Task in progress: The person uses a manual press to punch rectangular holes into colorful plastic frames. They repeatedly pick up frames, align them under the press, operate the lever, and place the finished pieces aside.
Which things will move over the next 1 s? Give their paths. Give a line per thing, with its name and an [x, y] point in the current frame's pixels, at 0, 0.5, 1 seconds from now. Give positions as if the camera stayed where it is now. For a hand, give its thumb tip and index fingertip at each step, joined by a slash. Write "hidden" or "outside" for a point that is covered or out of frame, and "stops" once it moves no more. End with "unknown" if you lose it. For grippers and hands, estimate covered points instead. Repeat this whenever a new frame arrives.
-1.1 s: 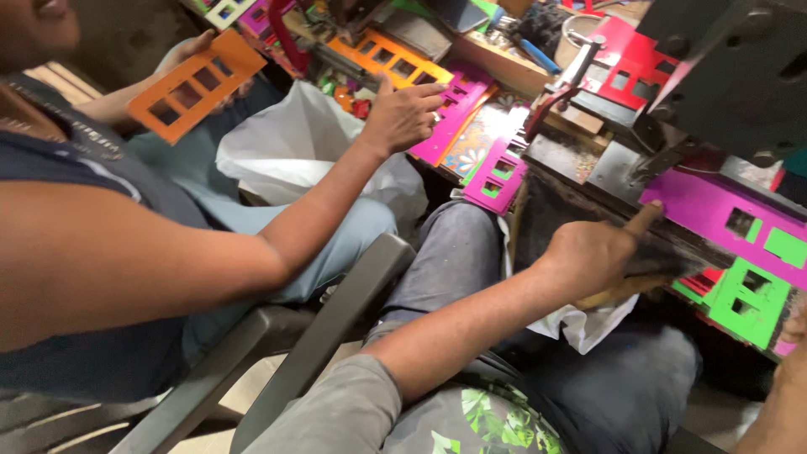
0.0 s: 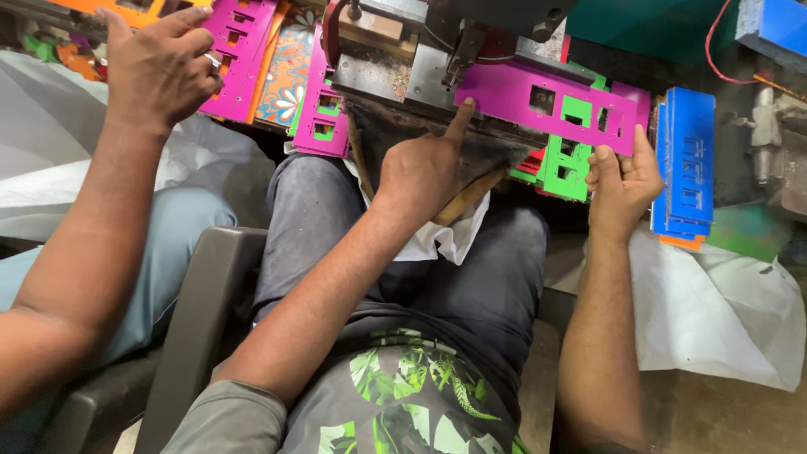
magenta plastic frame with rectangular holes: [550, 105] [476, 77] [473, 79]
left hand: [455, 164]/[460, 95] [385, 131]/[392, 69] [380, 136]/[391, 70]
right hand: [598, 145]/[630, 118] [535, 124]/[565, 98] [530, 124]/[562, 98]

